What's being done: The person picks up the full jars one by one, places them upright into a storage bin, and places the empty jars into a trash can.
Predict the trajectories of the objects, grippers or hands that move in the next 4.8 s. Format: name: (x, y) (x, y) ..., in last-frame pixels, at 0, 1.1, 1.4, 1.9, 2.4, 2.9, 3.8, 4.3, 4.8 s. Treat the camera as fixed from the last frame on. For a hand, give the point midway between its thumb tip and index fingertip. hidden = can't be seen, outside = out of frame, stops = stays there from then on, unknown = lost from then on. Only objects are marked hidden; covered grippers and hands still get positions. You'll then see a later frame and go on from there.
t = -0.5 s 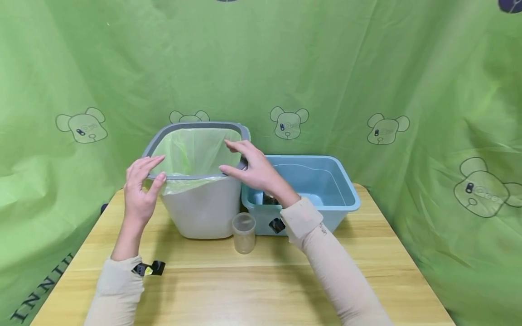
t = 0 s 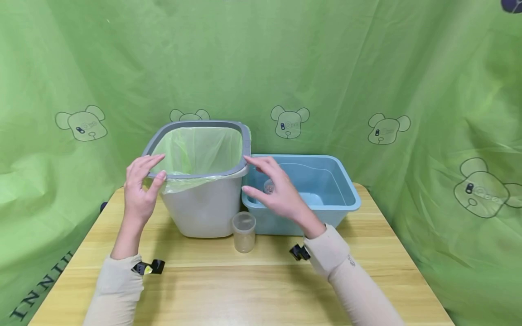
tall empty clear plastic jar: (244, 232) (244, 241) (244, 242) (241, 245) (239, 233) (243, 215) (247, 164) (244, 145) (235, 147)
right hand: (257, 173) (252, 226) (252, 231) (251, 231) (253, 218) (261, 199) (284, 148) (278, 135) (263, 137)

